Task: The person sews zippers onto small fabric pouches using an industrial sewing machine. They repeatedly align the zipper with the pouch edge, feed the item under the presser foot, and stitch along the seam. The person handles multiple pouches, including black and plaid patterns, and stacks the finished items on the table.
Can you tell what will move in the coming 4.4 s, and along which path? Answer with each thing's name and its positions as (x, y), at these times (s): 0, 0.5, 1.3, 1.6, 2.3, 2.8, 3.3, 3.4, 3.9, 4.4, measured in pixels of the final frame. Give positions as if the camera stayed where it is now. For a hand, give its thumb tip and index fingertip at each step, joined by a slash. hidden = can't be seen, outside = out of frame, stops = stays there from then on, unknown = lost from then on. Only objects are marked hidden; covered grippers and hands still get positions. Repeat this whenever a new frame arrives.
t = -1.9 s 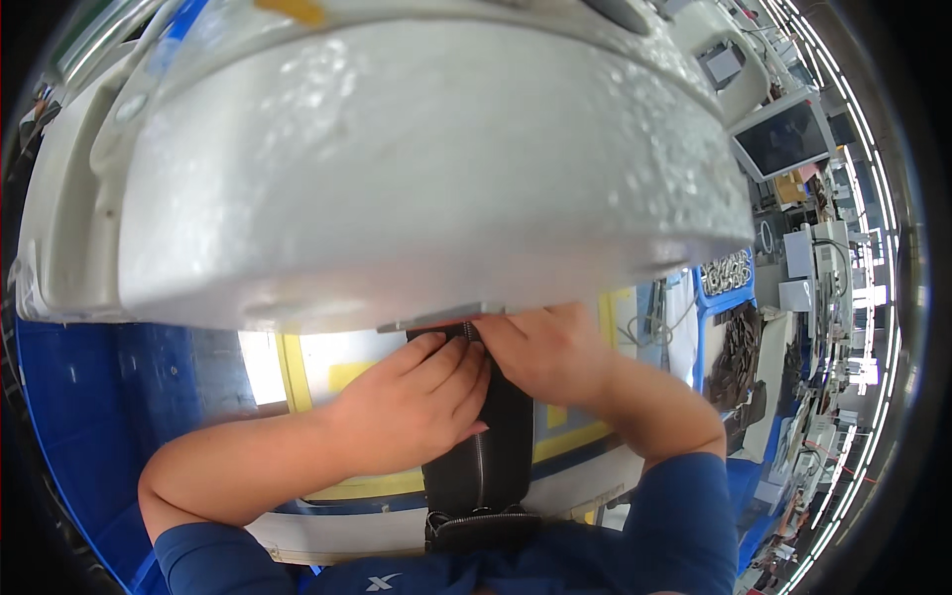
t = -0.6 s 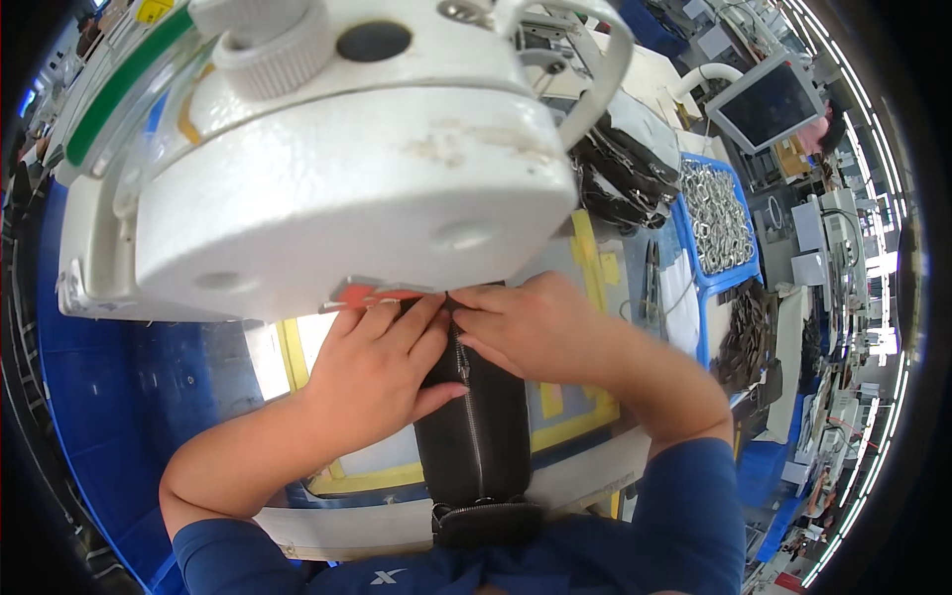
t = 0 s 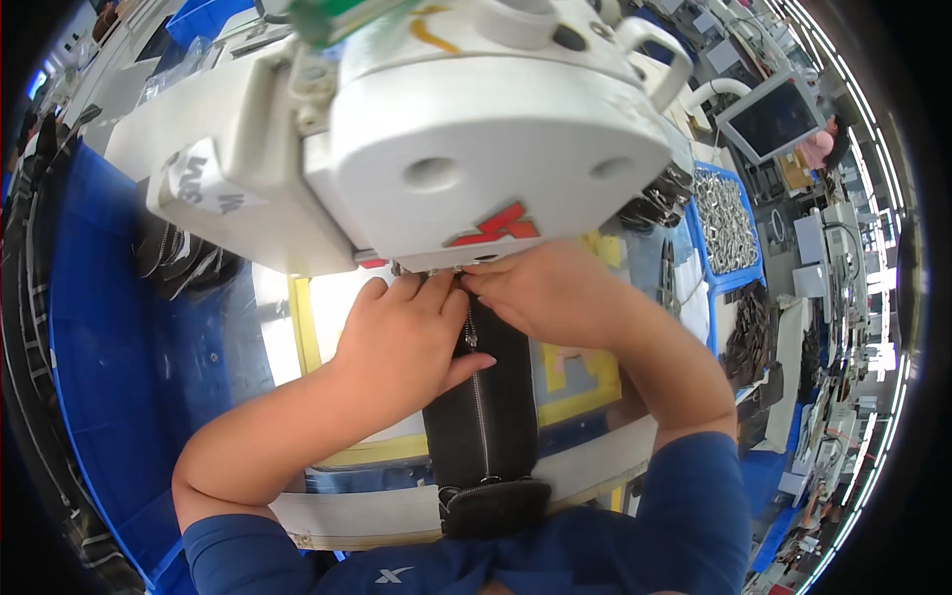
black zippered fabric panel: (478, 387) (472, 388) (470, 390) (475, 391) (496, 378) (500, 383) stops
small metal ring: hidden hidden hidden hidden hidden (709, 216) (501, 295) (503, 295) (485, 288) hidden
left hand: (475, 366)/(448, 302) (477, 370)/(443, 311) (475, 376)/(442, 307) (470, 380)/(449, 294) (482, 376)/(470, 301) (487, 378)/(486, 316) (491, 377)/(494, 312) (492, 379)/(496, 312) (489, 387)/(483, 302) (491, 388)/(486, 293)
right hand: (493, 301)/(476, 285) (491, 302)/(475, 288) (487, 313)/(472, 288) (485, 313)/(475, 292) (709, 233)/(708, 224) (713, 221)/(714, 209) (512, 292)/(506, 284) (515, 290)/(510, 284) (511, 301)/(506, 287) (505, 270)/(503, 262)

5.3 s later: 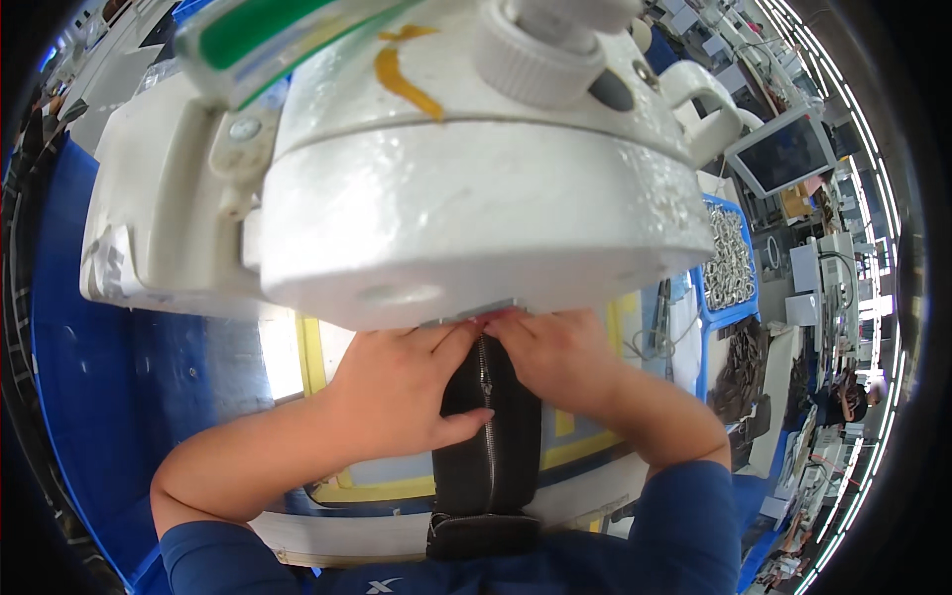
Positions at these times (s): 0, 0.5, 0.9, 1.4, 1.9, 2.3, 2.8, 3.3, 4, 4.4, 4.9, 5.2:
black zippered fabric panel: (489, 424) (484, 421) (461, 418) (454, 421) (456, 422) (460, 422) (456, 423) (455, 436) (449, 427) stops
left hand: (476, 414)/(473, 328) (461, 411)/(466, 324) (452, 394)/(440, 313) (446, 389)/(428, 321) (449, 384)/(429, 314) (448, 386)/(432, 317) (449, 393)/(430, 320) (457, 420)/(427, 322) (456, 421)/(425, 310) (458, 423)/(429, 303) stops
right hand: (512, 345)/(493, 306) (504, 337)/(489, 302) (480, 327)/(470, 305) (474, 325)/(470, 313) (478, 323)/(471, 310) (480, 320)/(474, 312) (463, 341)/(471, 309) (454, 398)/(460, 307) (443, 392)/(455, 307) stops

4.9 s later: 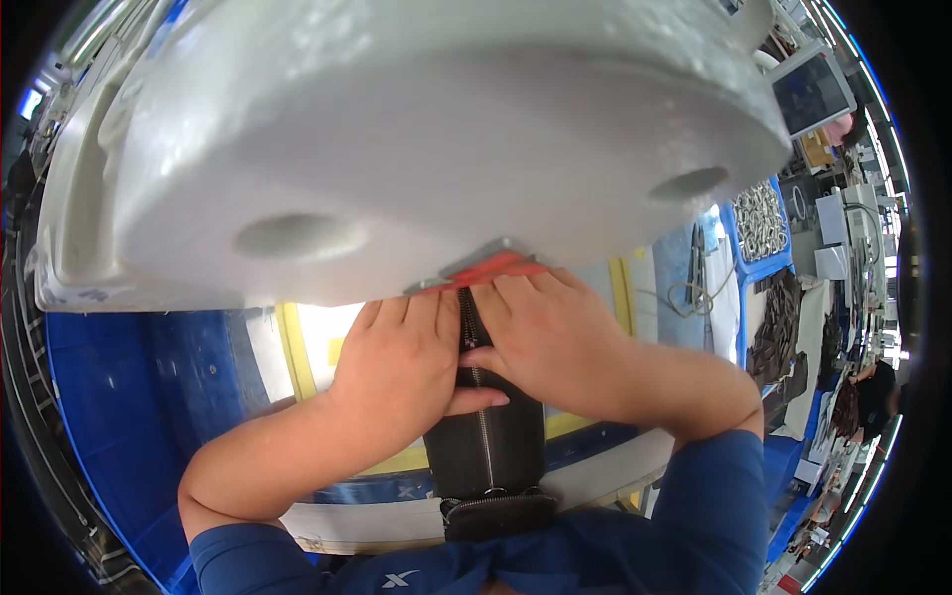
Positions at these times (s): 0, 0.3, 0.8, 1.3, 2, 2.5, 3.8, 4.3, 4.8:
black zippered fabric panel: (482, 402) (480, 401) (481, 422) (469, 379) (475, 387) (489, 474) stops
black pouch with gray lining: (720, 127) (720, 127) (720, 127) (695, 99) (751, 93) (530, 485) (472, 385) (475, 401) (478, 404)
left hand: (492, 402)/(446, 274) (493, 402)/(446, 273) (457, 391)/(439, 271) (452, 419)/(425, 267) (450, 405)/(429, 278) (468, 397)/(455, 316) (433, 362)/(433, 348) (443, 368)/(444, 354) (445, 369)/(443, 352)
right hand: (476, 365)/(481, 274) (475, 365)/(480, 273) (453, 406)/(486, 369) (682, 122)/(679, 118) (758, 109)/(764, 123) (510, 380)/(513, 358) (517, 358)/(524, 354) (475, 365)/(472, 347) (484, 353)/(476, 343)

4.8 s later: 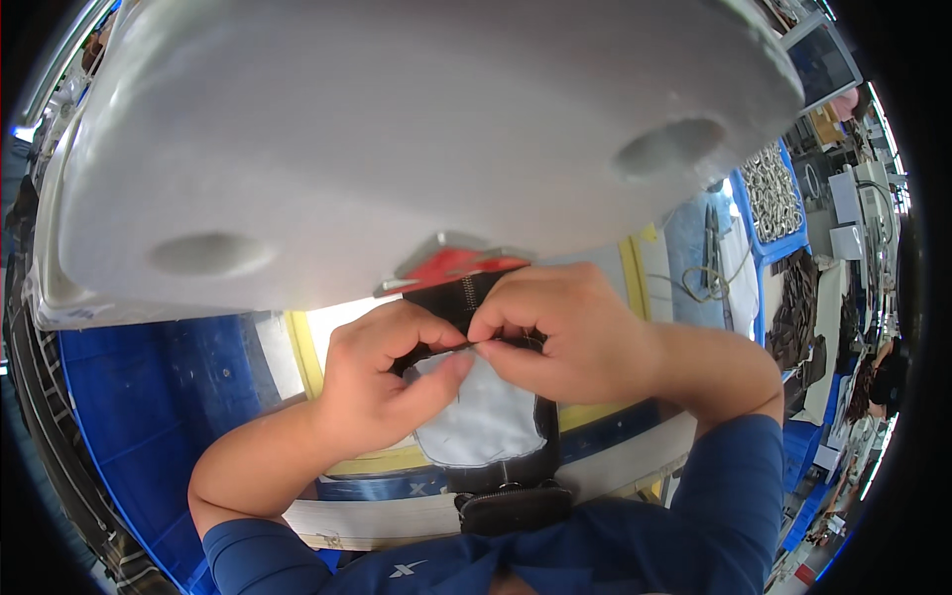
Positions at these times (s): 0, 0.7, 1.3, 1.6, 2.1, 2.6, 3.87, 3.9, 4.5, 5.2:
black pouch with gray lining: (476, 402) (476, 399) (476, 361) (471, 329) (464, 312) (457, 314) (486, 309) (485, 309) (480, 316) (504, 314)
left hand: (454, 363)/(451, 346) (449, 341)/(447, 337) (412, 287)/(406, 279) (395, 268)/(395, 248) (391, 253)/(392, 233) (403, 252)/(396, 229) (425, 252)/(425, 229) (425, 251)/(425, 229) (423, 255)/(424, 232) (472, 400)/(470, 343)
right hand: (492, 345)/(483, 336) (483, 334)/(483, 329) (482, 276)/(490, 268) (483, 229)/(491, 231) (486, 232)/(487, 228) (496, 230)/(486, 224) (516, 224)/(516, 221) (518, 225)/(519, 222) (505, 230)/(492, 194) (504, 217)/(512, 217)

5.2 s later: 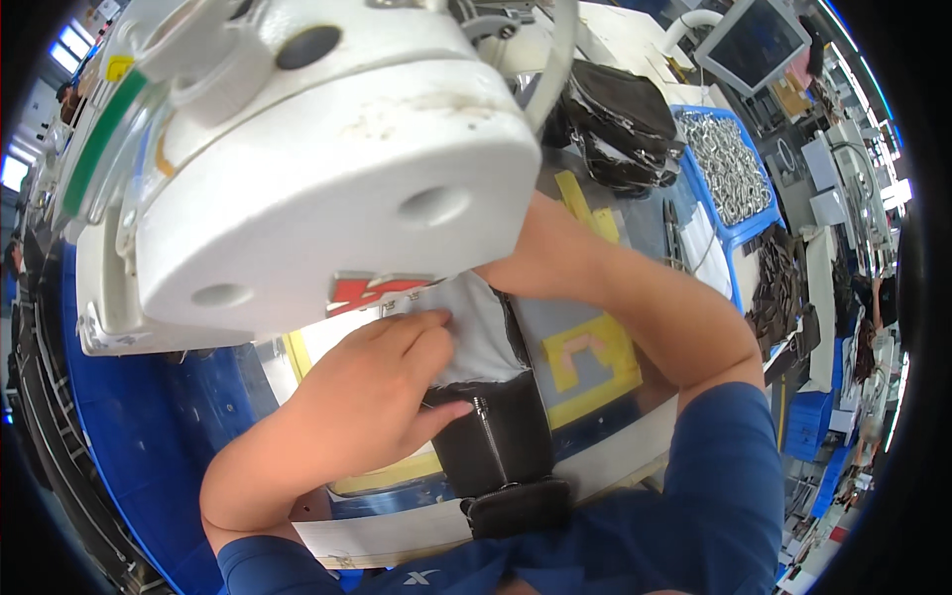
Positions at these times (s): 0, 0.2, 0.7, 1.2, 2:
black pouch with gray lining: (466, 327) (468, 323) (442, 328) stops
left hand: (452, 409)/(442, 358) (439, 406)/(466, 330) (441, 414)/(449, 342) (426, 409)/(441, 340) (433, 400)/(444, 330)
right hand: (465, 241)/(475, 239) (463, 243)/(479, 242) (461, 262)/(462, 259) (467, 268)/(449, 233) (466, 254)/(449, 234)

